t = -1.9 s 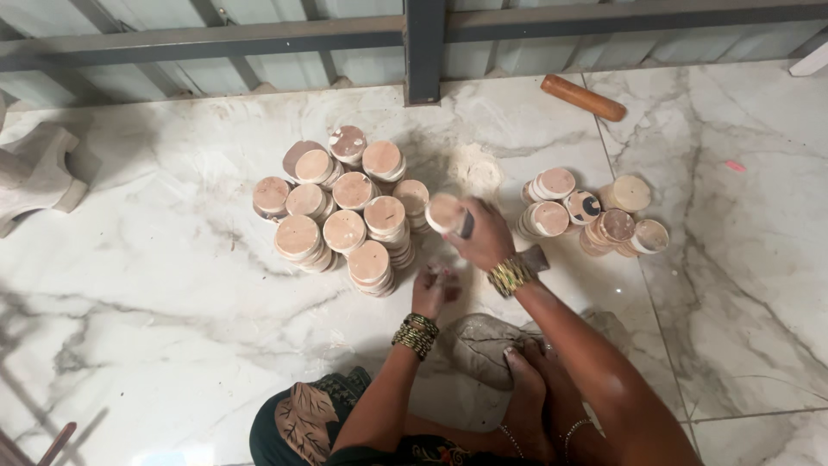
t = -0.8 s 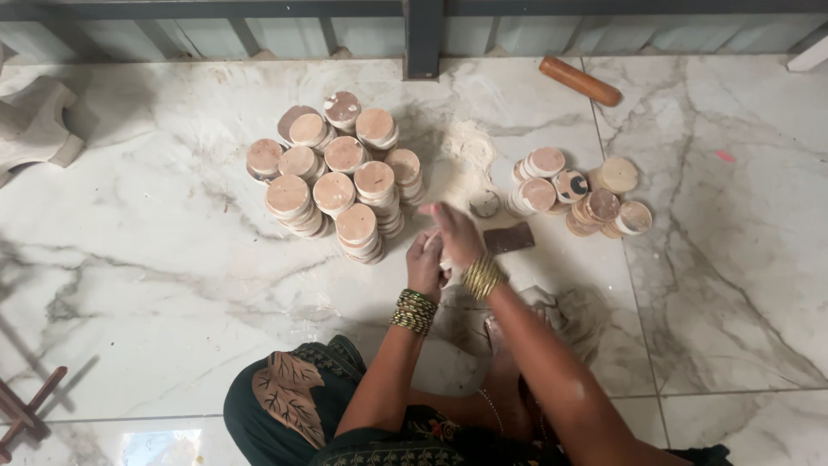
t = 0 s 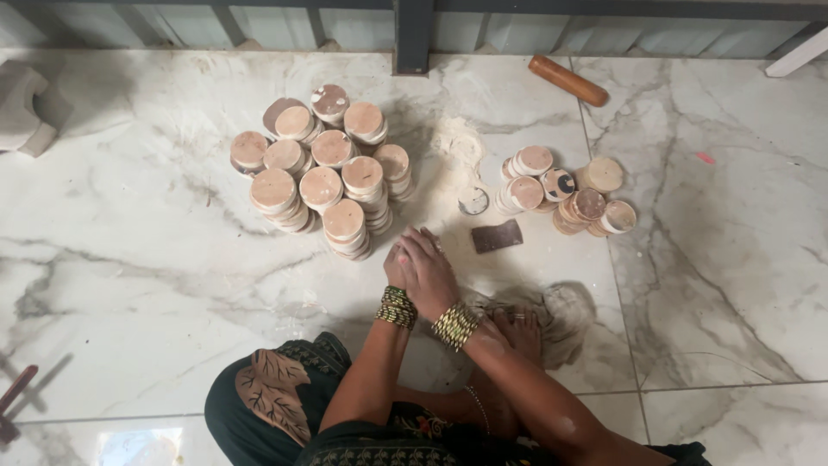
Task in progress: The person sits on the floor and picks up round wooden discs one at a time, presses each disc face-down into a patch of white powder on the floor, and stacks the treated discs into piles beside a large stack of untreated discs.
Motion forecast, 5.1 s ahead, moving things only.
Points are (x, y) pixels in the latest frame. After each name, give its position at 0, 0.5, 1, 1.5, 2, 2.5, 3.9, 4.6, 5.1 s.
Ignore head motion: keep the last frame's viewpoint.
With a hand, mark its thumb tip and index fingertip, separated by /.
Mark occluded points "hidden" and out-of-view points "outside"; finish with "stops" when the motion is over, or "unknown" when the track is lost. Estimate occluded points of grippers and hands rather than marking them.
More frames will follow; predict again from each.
round wooden disc: (435, 251) (432, 234) (428, 239) (435, 237) (425, 251) (429, 246) hidden hidden hidden
left hand: (421, 232)/(430, 226) (426, 223)/(419, 223) (436, 230)/(436, 226) (440, 238)/(445, 242) (420, 233)/(423, 231) (430, 235)/(419, 226) (431, 236)/(422, 233) (429, 235)/(421, 232) (432, 229)/(425, 224)
right hand: (402, 255)/(400, 236) (463, 194)/(434, 200) (433, 205)/(422, 206) (441, 211)/(424, 214) (433, 258)/(426, 231) (452, 257)/(456, 221) (507, 211)/(533, 180) (506, 211)/(540, 171) (503, 212)/(542, 176)

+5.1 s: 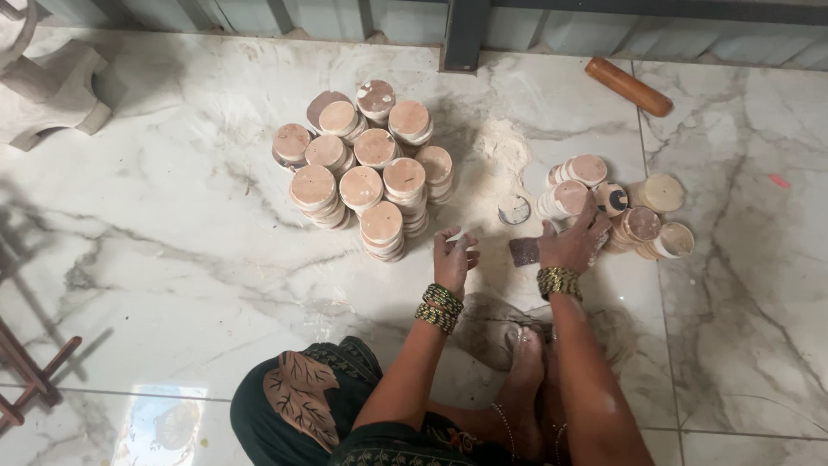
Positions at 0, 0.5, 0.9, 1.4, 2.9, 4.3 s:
round wooden disc: (433, 163) (432, 159) (451, 228) (445, 236) (469, 242) (479, 246)
left hand: (466, 234)/(459, 227) (450, 223)/(440, 208) (449, 217)/(452, 212) (449, 228)/(456, 224) (475, 232)/(480, 232) (483, 233)/(484, 229)
right hand: (542, 223)/(590, 188) (442, 186)/(428, 158) (462, 218)/(456, 214) (446, 222)/(437, 222) (476, 210)/(466, 197) (487, 208)/(470, 198)

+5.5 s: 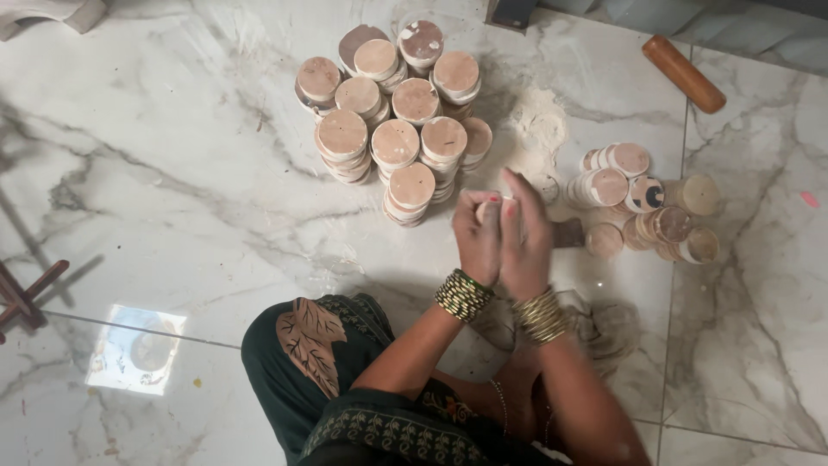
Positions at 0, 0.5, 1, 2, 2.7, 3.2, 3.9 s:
round wooden disc: (493, 211) (505, 219) (603, 243) stops
round wooden disc: (474, 136) (474, 136) (474, 136) (514, 157) (492, 199) (493, 207) (497, 212)
left hand: (498, 200)/(501, 197) (492, 208)/(495, 210) (468, 195)/(463, 190) (475, 182)/(478, 165) (498, 198)/(501, 192) (491, 207)/(498, 205) (488, 206)/(483, 198)
right hand: (510, 200)/(508, 173) (512, 200)/(504, 180) (606, 238)/(625, 231) (535, 165)/(527, 150) (509, 179)/(501, 158) (500, 161)/(482, 156) (505, 193)/(503, 173)

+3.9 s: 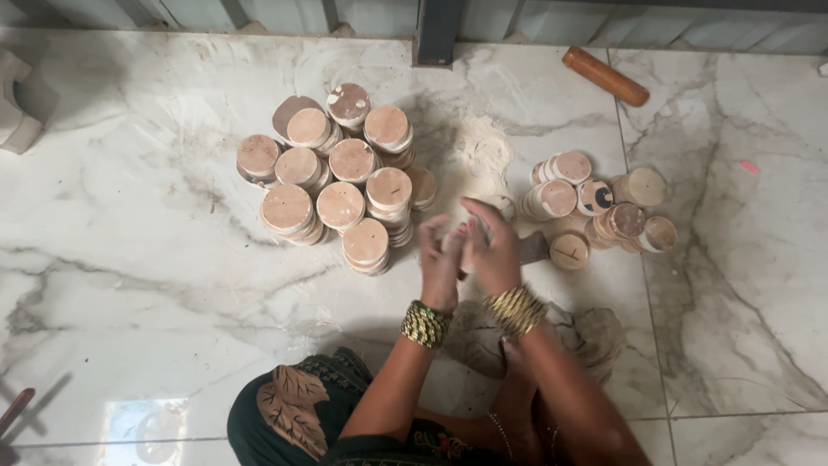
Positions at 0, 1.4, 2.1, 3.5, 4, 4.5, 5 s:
round wooden disc: (457, 243) (569, 245) (573, 234) (581, 234) stops
round wooden disc: (420, 185) (420, 185) (420, 185) (466, 237) (456, 248) (447, 244) (447, 248)
left hand: (454, 233)/(448, 226) (438, 228)/(438, 220) (443, 238)/(446, 229) (457, 232)/(461, 232) (448, 233)/(447, 236) (439, 224)/(443, 220) (434, 229)/(441, 227)
right hand: (465, 220)/(459, 200) (532, 256)/(586, 236) (544, 248)/(590, 229) (475, 237)/(470, 212) (465, 238)/(464, 212) (454, 242)/(448, 221) (453, 251)/(457, 224)

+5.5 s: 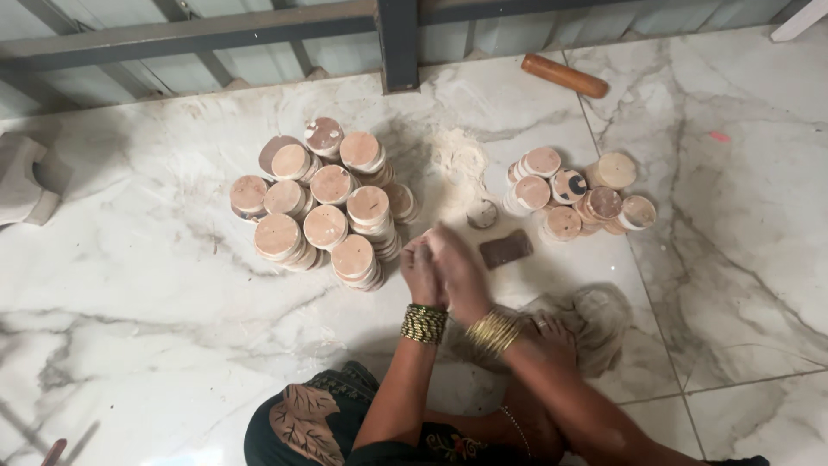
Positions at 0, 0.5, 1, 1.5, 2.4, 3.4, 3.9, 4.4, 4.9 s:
round wooden disc: (431, 246) (435, 250) (467, 256) (565, 222) stops
round wooden disc: (367, 203) (367, 203) (367, 203) (367, 203) (367, 203) (445, 245) hidden hidden hidden
left hand: (428, 238)/(426, 233) (436, 242)/(443, 242) (446, 241)/(444, 229) (419, 242)/(419, 239) (423, 244)/(423, 241) (468, 243)/(457, 236) (444, 253)/(448, 250) (434, 253)/(440, 254) (432, 250)/(438, 250)
right hand: (444, 252)/(442, 229) (442, 245)/(441, 220) (461, 284)/(472, 256) (547, 238)/(566, 229) (452, 232)/(460, 214) (481, 242)/(472, 250) (431, 257)/(426, 238) (432, 256)/(435, 232) (429, 268)/(439, 235)

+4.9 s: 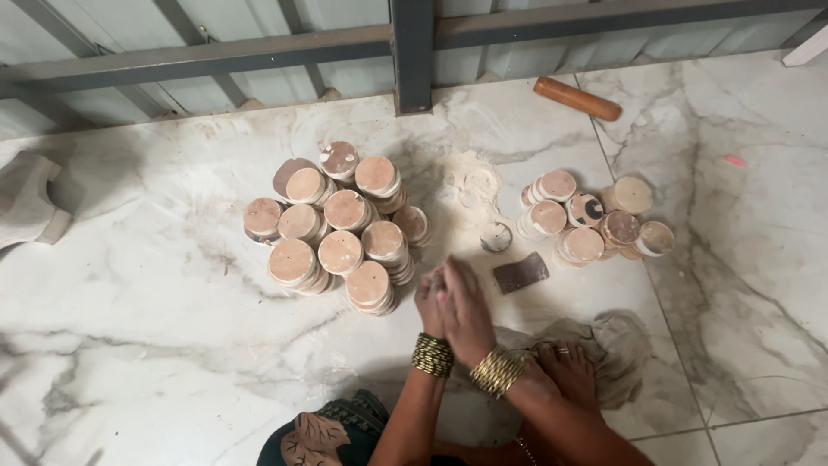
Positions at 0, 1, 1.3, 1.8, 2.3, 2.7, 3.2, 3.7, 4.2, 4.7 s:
round wooden disc: hidden hidden (439, 279) (476, 270) hidden hidden hidden (529, 256) stops
round wooden disc: (409, 223) (409, 223) (409, 223) (409, 223) (409, 223) (409, 223) (409, 223) (407, 223) (429, 247) (452, 275)
left hand: (443, 271)/(448, 270) (424, 270)/(432, 271) (427, 269)/(423, 265) (468, 278)/(457, 263) (472, 278)/(463, 253) (468, 278)/(460, 260) (447, 266)/(438, 248) (452, 280)/(453, 285) (452, 279)/(451, 275) (439, 266)/(446, 264)
right hand: (442, 291)/(451, 258) (436, 297)/(436, 269) (472, 277)/(466, 261) (489, 288)/(490, 247) (529, 274)/(536, 256) (507, 281)/(498, 247) (502, 266)/(497, 240) (421, 247)/(407, 211) (471, 266)/(464, 247) (451, 289)/(441, 255)

